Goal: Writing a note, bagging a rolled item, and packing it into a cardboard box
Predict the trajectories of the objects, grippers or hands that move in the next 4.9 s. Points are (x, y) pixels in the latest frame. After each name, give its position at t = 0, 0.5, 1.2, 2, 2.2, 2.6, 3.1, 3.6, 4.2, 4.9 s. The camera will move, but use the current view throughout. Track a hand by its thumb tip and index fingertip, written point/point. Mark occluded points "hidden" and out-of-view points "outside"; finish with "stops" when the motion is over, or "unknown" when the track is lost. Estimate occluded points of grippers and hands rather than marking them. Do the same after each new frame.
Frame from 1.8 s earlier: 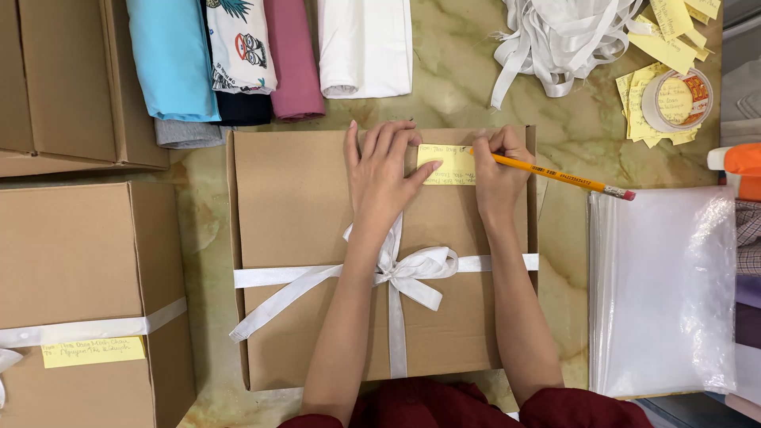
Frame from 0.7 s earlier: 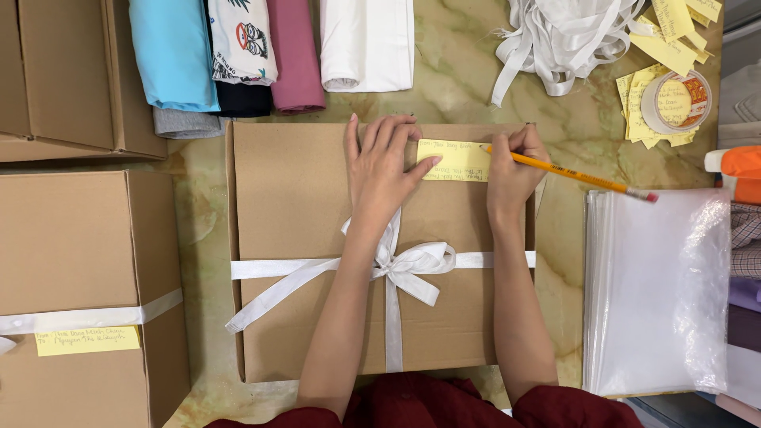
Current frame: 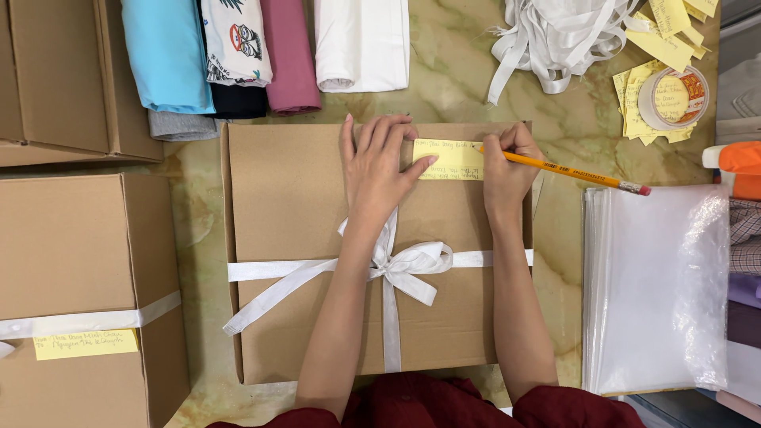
yellow pencil with pink eraser: (564, 170) (563, 172) (506, 160) (505, 165) (507, 166) (511, 166) (528, 168) (517, 166) stops
yellow handwritten paper note: (452, 160) (451, 161) (453, 160) (452, 160) (453, 160) (453, 160) (442, 160) (437, 160) stops
right hand: (493, 136)/(501, 157) (495, 137)/(503, 157) (441, 130)/(447, 154) (441, 134)/(447, 157) (444, 132)/(448, 156) (448, 132)/(453, 157) (456, 135)/(463, 157) (445, 131)/(454, 157) stops

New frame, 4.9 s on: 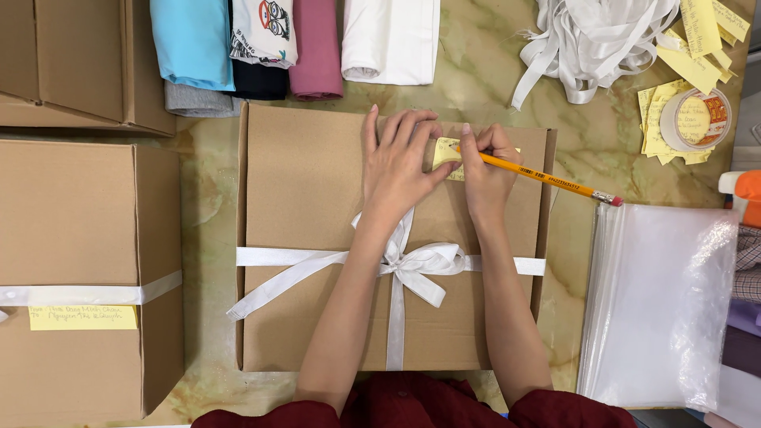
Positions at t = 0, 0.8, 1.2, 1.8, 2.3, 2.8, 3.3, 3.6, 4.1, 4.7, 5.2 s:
yellow pencil with pink eraser: (537, 175) (546, 175) (551, 175) (537, 176) (540, 173) (540, 177) (542, 177) (546, 176) (563, 176) (550, 186) (550, 184)
right hand: (466, 128)/(474, 158) (474, 136)/(481, 161) (477, 133)/(486, 158) (469, 132)/(475, 160) (469, 138)/(478, 162) (473, 138)/(479, 162) (475, 144)/(483, 164) (477, 145)/(485, 166) (485, 143)/(494, 166) stops

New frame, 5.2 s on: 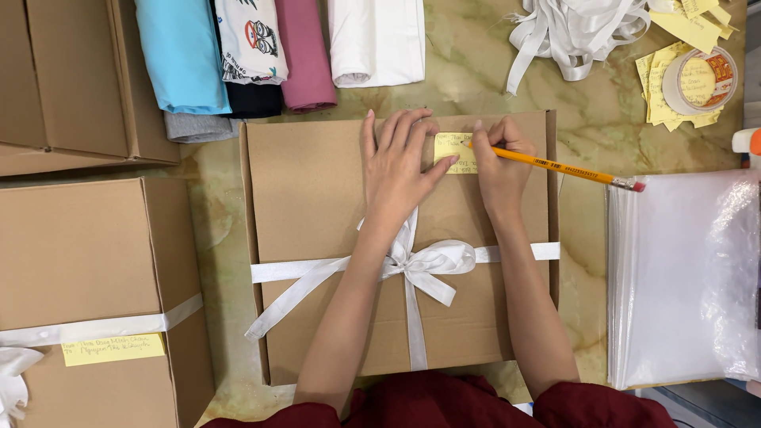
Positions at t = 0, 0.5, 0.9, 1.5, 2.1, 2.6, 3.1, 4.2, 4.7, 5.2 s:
yellow pencil with pink eraser: (553, 165) (558, 168) (562, 168) (581, 162) (576, 168) (575, 166) (573, 168) (572, 167) (576, 167) (595, 166)
right hand: (480, 127)/(489, 154) (485, 132)/(494, 157) (488, 135)/(497, 157) (500, 132)/(509, 156) (497, 126)/(506, 155) (496, 128)/(505, 156) (496, 123)/(504, 153) (499, 131)/(508, 157) (501, 136)/(512, 158) (514, 135)/(525, 157)

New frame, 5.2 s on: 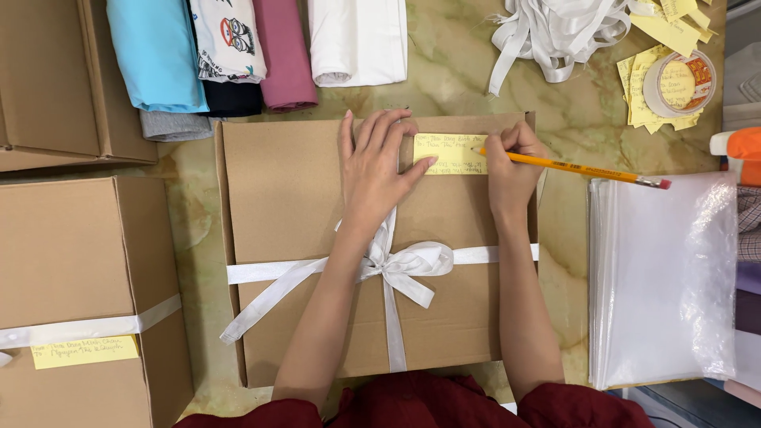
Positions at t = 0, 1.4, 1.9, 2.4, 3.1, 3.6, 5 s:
yellow pencil with pink eraser: (571, 168) (566, 175) (567, 176) (576, 190) (618, 208) (654, 152) (697, 190)
yellow handwritten paper note: (454, 155) (454, 154) (454, 154) (455, 153) (464, 167) (438, 150) (469, 217)
left hand: (434, 159)/(412, 136) (432, 160)/(412, 136) (433, 159)/(412, 136) (431, 160)/(410, 136) (433, 165)/(420, 146) (408, 145)/(393, 138) (431, 210)/(421, 200)
right hand: (493, 136)/(503, 158) (493, 135)/(501, 159) (495, 138)/(504, 160) (525, 130)/(528, 155) (532, 160)/(545, 181) (610, 133)/(600, 150) (528, 233)/(532, 202)

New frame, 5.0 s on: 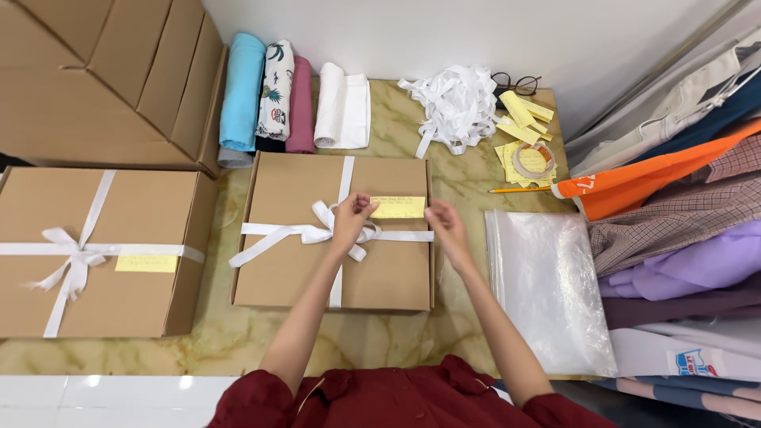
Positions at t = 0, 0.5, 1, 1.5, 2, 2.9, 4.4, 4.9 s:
yellow handwritten paper note: (397, 207) (403, 209) (396, 221) (398, 223) (405, 229) (402, 226) (398, 223) (396, 223)
left hand: (377, 204)/(372, 200) (375, 217)/(370, 213) (380, 242)/(375, 235) (385, 234)/(379, 236) (386, 236)/(381, 235) (384, 233)/(374, 233) (383, 233)/(368, 223) (370, 228)/(361, 219)
right hand: (425, 210)/(431, 198) (423, 217)/(430, 210) (418, 220)/(421, 215) (423, 229)/(421, 223) (424, 233)/(422, 230) (424, 230)/(422, 230) (396, 232)/(436, 208) (421, 229)/(433, 220)

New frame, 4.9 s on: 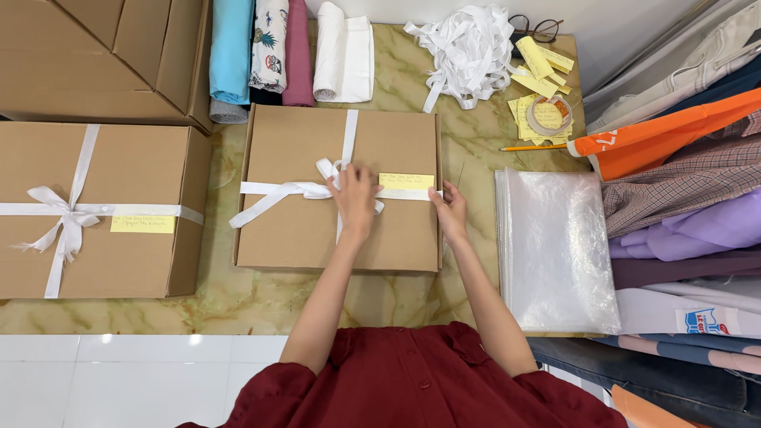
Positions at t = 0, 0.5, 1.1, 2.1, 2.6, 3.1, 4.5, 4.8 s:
left hand: (378, 187)/(369, 178) (421, 215)/(409, 192) (420, 216)/(411, 192) (422, 216)/(410, 192) (422, 217)/(413, 193) (417, 216)/(411, 195) (374, 212)/(369, 195) (371, 211)/(366, 193)
right hand: (431, 188)/(443, 179) (431, 188)/(444, 179) (428, 185)/(440, 181) (416, 185)/(435, 185) (418, 186)/(436, 187) (419, 184)/(435, 186) (427, 192)/(441, 204) (415, 188)/(422, 202)

